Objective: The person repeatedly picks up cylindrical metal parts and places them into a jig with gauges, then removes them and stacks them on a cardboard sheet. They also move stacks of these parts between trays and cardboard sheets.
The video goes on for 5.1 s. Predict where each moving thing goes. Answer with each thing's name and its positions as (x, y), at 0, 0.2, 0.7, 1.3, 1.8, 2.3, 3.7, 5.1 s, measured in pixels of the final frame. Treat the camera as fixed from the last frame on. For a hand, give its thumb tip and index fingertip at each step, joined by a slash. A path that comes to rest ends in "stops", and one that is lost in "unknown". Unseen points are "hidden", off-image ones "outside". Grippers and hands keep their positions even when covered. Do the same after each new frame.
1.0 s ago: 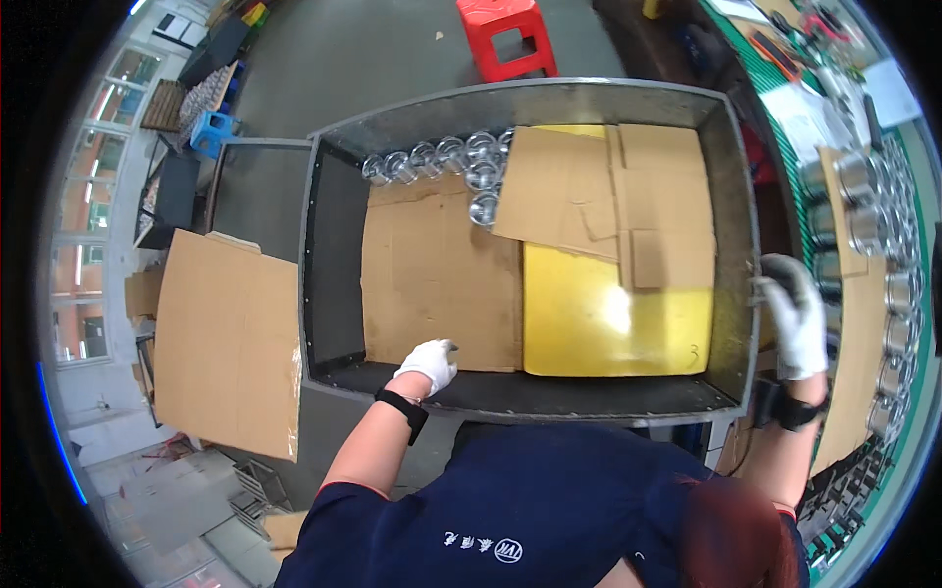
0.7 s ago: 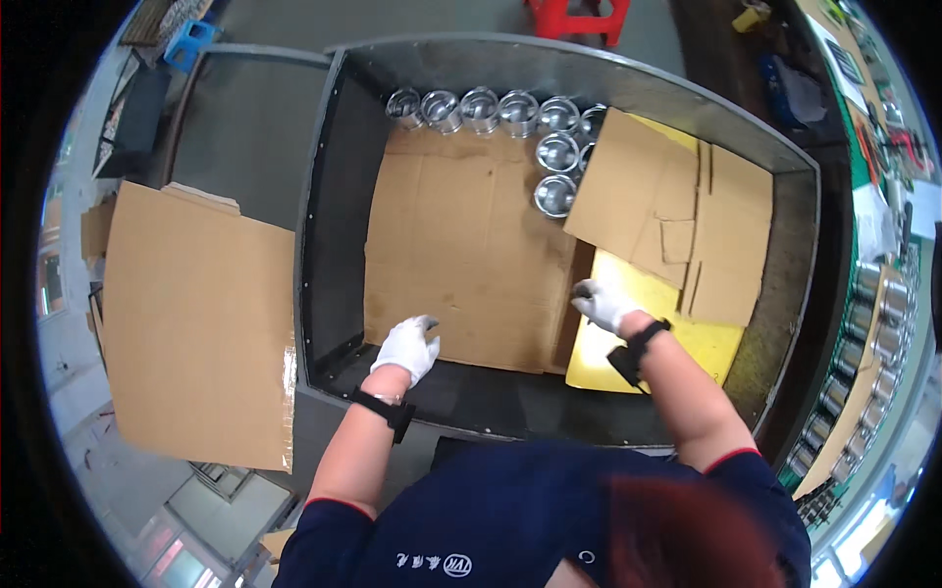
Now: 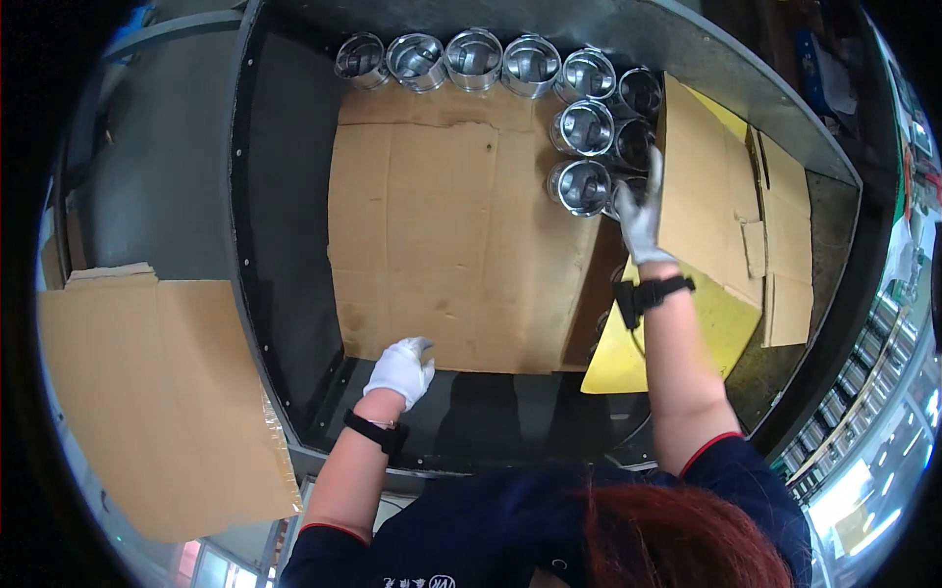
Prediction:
bunch of metal pistons: (601, 159) (592, 156) (587, 159) (567, 205) (566, 210) (564, 210) (709, 433) (827, 478)
bunch of metal pistons: (446, 62) (446, 62) (446, 62) (459, 61) (458, 69) (392, 85) (429, 360) (863, 427)
yellow divider sheet: (689, 306) (679, 300) (670, 303) (661, 314) (662, 319) (660, 320) (707, 328) (707, 328)
creased brown cardboard piece: (729, 213) (714, 208) (702, 203) (692, 190) (695, 192) (697, 196) (736, 218) (736, 218)
left hand: (430, 361)/(427, 345) (420, 329)/(416, 312) (379, 159)/(374, 145) (527, 68)/(519, 38) (516, 70)/(499, 52) (395, 105)/(396, 60) (436, 380)/(421, 351) (856, 430)/(867, 415)
right hand: (622, 198)/(640, 165) (587, 194)/(608, 149) (592, 182)/(605, 150) (567, 202)/(577, 193) (562, 210)/(572, 208) (563, 215)/(574, 203) (688, 455)/(708, 427) (721, 565)/(735, 559)

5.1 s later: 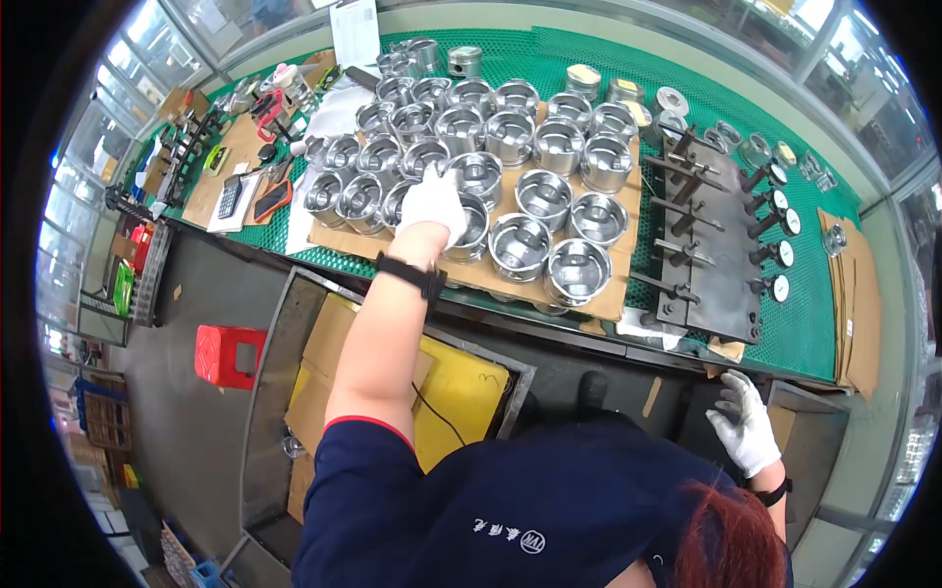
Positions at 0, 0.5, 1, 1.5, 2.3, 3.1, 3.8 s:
shiny metal piston: (578, 272) (569, 261) (728, 336) (728, 292) (728, 270) (762, 303) (810, 348)
left hand: (463, 206)/(451, 181) (605, 282)/(588, 270) (736, 334)/(728, 324) (720, 317)/(741, 259) (729, 295)/(742, 244) (771, 269)/(754, 260) (803, 259)/(782, 254)
right hand: (710, 418)/(725, 379) (679, 385)/(675, 356) (737, 385)/(740, 292) (728, 315)/(747, 254) (723, 326)/(731, 293) (784, 314)/(791, 274) (825, 362)/(826, 346)

